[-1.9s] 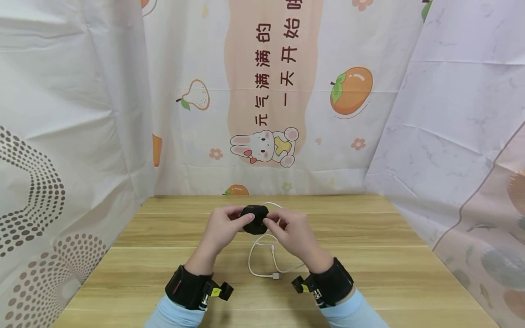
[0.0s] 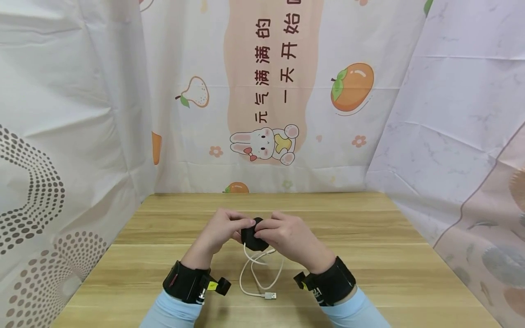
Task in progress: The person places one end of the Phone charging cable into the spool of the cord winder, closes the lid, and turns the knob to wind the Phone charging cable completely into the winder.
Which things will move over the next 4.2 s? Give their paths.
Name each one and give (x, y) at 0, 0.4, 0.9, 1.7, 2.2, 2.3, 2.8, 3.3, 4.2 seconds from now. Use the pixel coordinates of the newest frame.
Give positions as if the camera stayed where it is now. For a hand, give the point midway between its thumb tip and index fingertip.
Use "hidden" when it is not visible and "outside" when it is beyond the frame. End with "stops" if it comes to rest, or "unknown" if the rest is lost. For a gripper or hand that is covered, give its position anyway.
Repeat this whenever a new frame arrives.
black hexagonal cord winder: (254, 234) (255, 235) (257, 231) (261, 220) (262, 217) (263, 217) (260, 216) (252, 211) (262, 220)
white phone charging cable: (255, 268) (254, 271) (256, 268) (259, 254) (258, 247) (256, 245) (254, 245) (263, 240) (254, 245)
left hand: (259, 225) (260, 225) (260, 222) (263, 216) (265, 215) (265, 215) (261, 212) (249, 206) (259, 216)
right hand: (262, 239) (262, 241) (263, 235) (269, 222) (271, 218) (272, 218) (267, 221) (285, 205) (269, 223)

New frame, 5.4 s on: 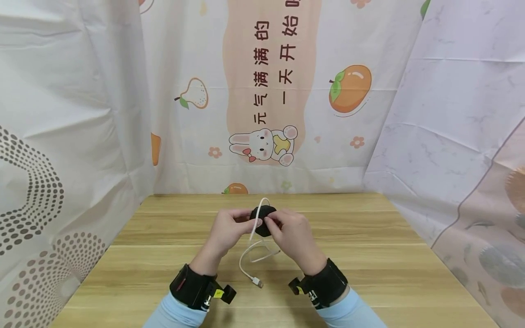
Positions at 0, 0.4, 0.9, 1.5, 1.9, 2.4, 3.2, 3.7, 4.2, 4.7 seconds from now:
black hexagonal cord winder: (264, 220) (265, 218) (264, 218) (257, 216) (255, 219) (255, 224) (258, 233) (258, 234) (260, 230) (259, 223)
white phone charging cable: (251, 242) (247, 240) (248, 236) (239, 239) (237, 242) (234, 243) (236, 247) (236, 247) (239, 244) (241, 240)
left hand: (264, 218) (266, 217) (266, 217) (255, 212) (253, 212) (254, 215) (259, 224) (260, 225) (262, 221) (260, 218)
right hand: (271, 222) (273, 219) (273, 220) (277, 213) (280, 212) (274, 218) (266, 239) (265, 239) (266, 232) (265, 227)

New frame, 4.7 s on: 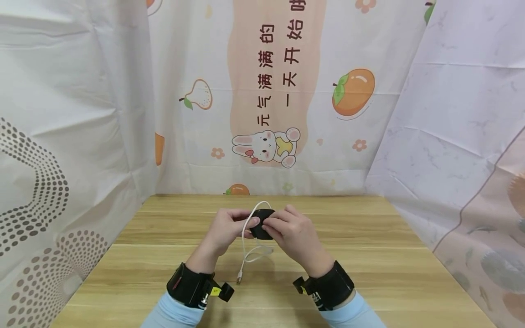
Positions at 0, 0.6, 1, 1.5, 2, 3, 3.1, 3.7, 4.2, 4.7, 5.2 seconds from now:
white phone charging cable: (244, 241) (249, 240) (251, 239) (249, 236) (245, 235) (237, 234) (238, 234) (243, 236) (247, 235) (250, 230) (248, 226)
right hand: (268, 228) (273, 224) (277, 222) (276, 220) (274, 219) (280, 219) (277, 220) (273, 228) (277, 229) (278, 224) (276, 221)

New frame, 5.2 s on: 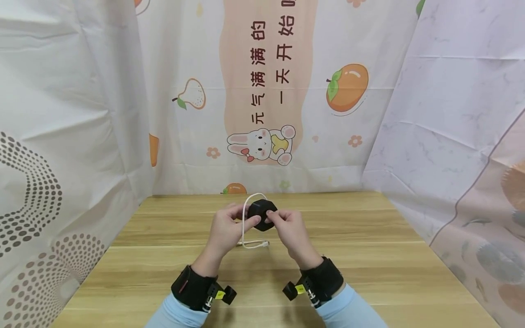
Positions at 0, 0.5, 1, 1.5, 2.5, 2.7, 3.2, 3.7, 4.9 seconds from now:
black hexagonal cord winder: (262, 215) (258, 217) (255, 219) (256, 224) (259, 237) (259, 238) (259, 227) (261, 223) (258, 222)
white phone charging cable: (243, 225) (237, 224) (231, 227) (230, 231) (236, 240) (237, 240) (236, 233) (242, 228) (237, 227)
left hand: (262, 216) (257, 214) (252, 212) (254, 216) (261, 229) (261, 229) (259, 222) (262, 220) (257, 216)
right hand: (272, 219) (271, 216) (277, 210) (273, 221) (266, 240) (266, 242) (267, 230) (273, 228) (271, 219)

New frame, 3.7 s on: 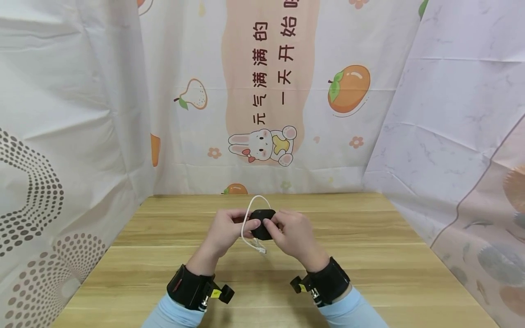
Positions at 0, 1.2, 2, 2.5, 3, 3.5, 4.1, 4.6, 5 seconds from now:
left hand: (263, 220) (258, 217) (257, 216) (260, 223) (262, 222) (263, 220) (260, 219) (255, 217) (253, 216)
right hand: (274, 229) (273, 220) (272, 222) (267, 231) (270, 225) (274, 218) (271, 219) (278, 212) (280, 212)

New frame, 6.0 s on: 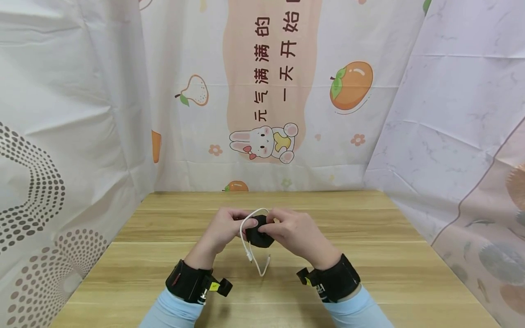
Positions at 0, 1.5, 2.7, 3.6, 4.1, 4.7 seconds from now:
black hexagonal cord winder: (260, 231) (263, 222) (262, 219) (258, 218) (260, 220) (261, 225)
white phone charging cable: (241, 231) (244, 224) (247, 210) (238, 205) (239, 205) (244, 208)
right hand: (267, 233) (272, 227) (271, 225) (284, 209) (276, 217) (268, 230)

